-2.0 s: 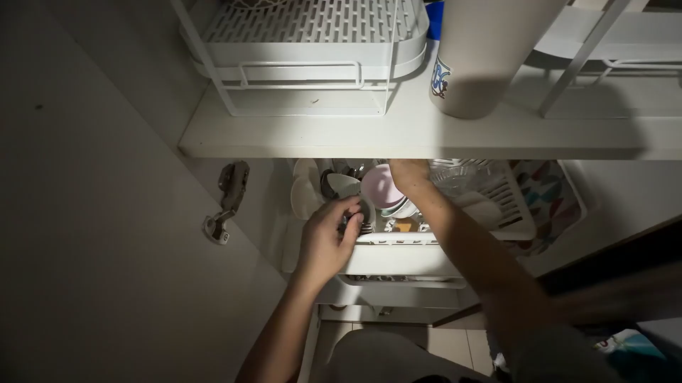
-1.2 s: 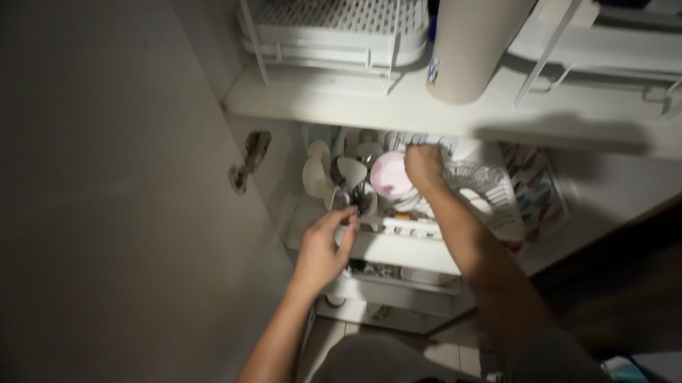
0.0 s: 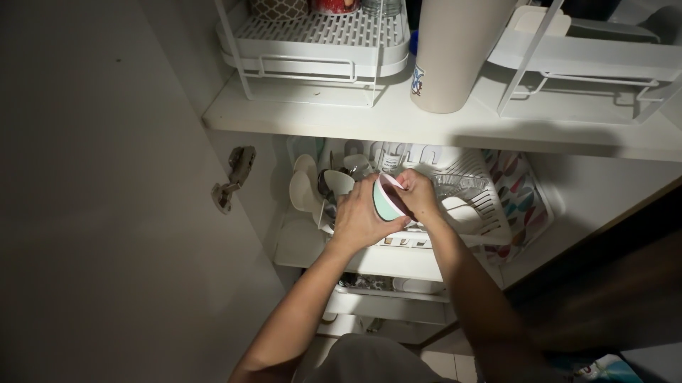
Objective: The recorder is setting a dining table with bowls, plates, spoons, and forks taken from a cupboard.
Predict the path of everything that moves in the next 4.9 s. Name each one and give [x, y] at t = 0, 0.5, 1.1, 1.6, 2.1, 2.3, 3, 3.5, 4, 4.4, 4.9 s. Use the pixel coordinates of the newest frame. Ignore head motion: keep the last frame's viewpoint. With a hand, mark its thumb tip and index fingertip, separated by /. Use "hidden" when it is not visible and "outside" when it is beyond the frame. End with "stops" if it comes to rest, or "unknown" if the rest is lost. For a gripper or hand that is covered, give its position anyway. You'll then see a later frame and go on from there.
pink plastic bowl: [394, 194] [392, 199] [400, 200] [411, 191] outside outside hidden hidden outside outside outside
left hand: [407, 223]/[377, 174] [409, 217]/[374, 186] [406, 214]/[386, 173] [376, 197]/[365, 175] outside outside unknown
right hand: [388, 184]/[395, 184] [398, 188]/[391, 191] [384, 205]/[384, 194] [428, 188]/[426, 201] [344, 365]/[357, 367] outside unknown

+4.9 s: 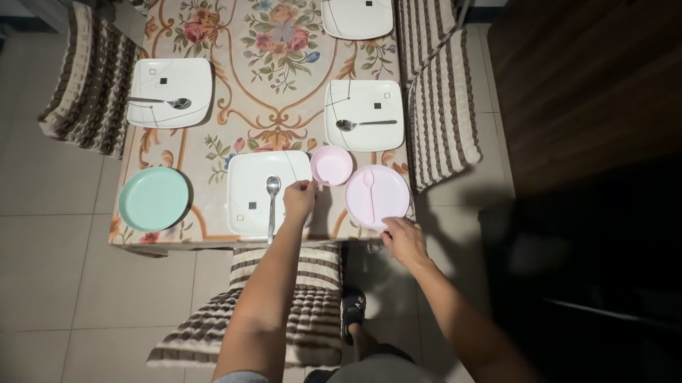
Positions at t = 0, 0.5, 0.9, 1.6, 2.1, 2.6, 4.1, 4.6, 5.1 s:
mint green plastic bowl: outside outside outside outside outside outside outside outside [12, 313]
left hand: [315, 182]/[314, 187] [334, 333]/[339, 319] outside outside outside outside outside outside [31, 314]/[45, 296]
right hand: [383, 233]/[383, 220] [395, 371]/[404, 352] outside outside outside outside outside outside [143, 278]/[157, 257]

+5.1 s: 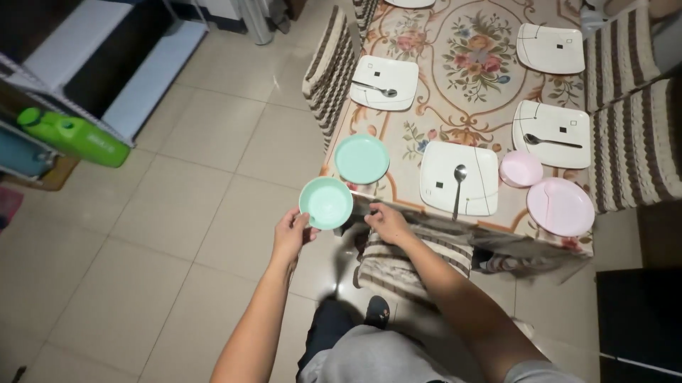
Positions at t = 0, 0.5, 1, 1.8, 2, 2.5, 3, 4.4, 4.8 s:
mint green plastic bowl: [325, 203] [343, 122] [357, 123] stops
left hand: [306, 214]/[306, 207] [330, 130]/[331, 131] [344, 128]/[343, 132] outside outside outside outside unknown
right hand: [366, 218]/[370, 206] [367, 187]/[372, 180] [373, 183]/[381, 179] outside outside outside outside unknown

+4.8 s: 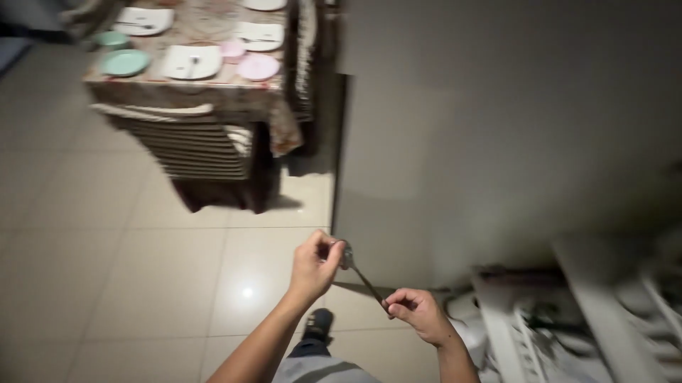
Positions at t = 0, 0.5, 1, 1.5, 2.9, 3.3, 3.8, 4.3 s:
metal spoon: [364, 279] [171, 184] [193, 87] [249, 17] [265, 6] [264, 2] outside outside
left hand: [342, 244]/[336, 251] [127, 183]/[128, 173] [165, 128]/[168, 123] [227, 56]/[229, 56] [267, 12]/[264, 15] [269, 1]/[266, 5] outside [242, 10]/[247, 14]
right hand: [391, 307]/[388, 306] [222, 184]/[224, 191] [233, 89]/[230, 93] [281, 18]/[278, 24] [279, 5]/[279, 11] [279, 3]/[280, 8] outside [294, 12]/[295, 13]

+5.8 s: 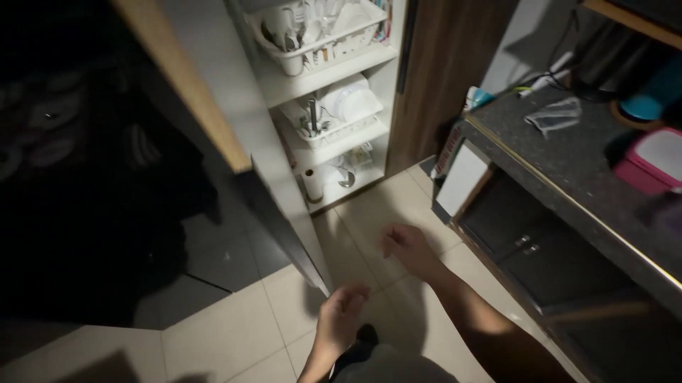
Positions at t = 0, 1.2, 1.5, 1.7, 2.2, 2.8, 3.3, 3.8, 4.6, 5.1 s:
metal spoon: hidden hidden hidden hidden hidden [311, 31] [357, 183] outside outside outside
left hand: [359, 300]/[364, 292] [327, 82]/[316, 79] [285, 36]/[269, 21] [268, 35]/[261, 29] [263, 36]/[260, 35] [282, 24]/[282, 31] [337, 194]/[345, 199] outside outside outside
right hand: [383, 241]/[384, 245] [397, 90]/[396, 96] [370, 70]/[369, 76] [352, 64]/[351, 70] [339, 62]/[338, 68] [357, 77]/[350, 79] [370, 166]/[373, 172] outside outside outside

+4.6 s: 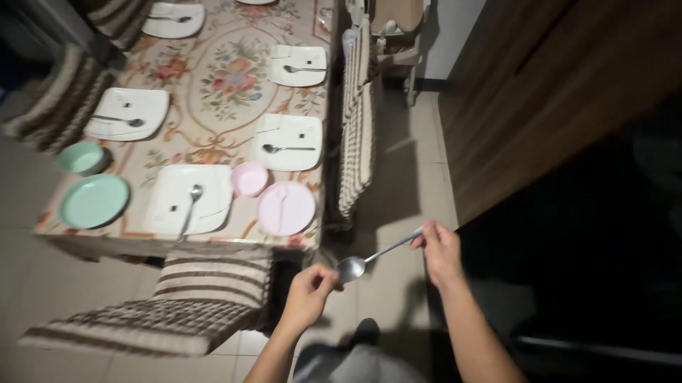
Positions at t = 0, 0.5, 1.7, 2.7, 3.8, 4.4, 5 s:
metal spoon: [378, 253] [415, 111] outside [268, 2] hidden hidden hidden
left hand: [336, 270]/[336, 279] [396, 136]/[396, 142] [351, 11]/[349, 12] [331, 14]/[329, 19] [414, 77]/[408, 82] [469, 164]/[460, 170] [425, 357]/[416, 364]
right hand: [424, 222]/[416, 229] [425, 97]/[418, 97] outside [266, 2]/[266, 5] [347, 74]/[350, 85] [386, 183]/[391, 196] outside

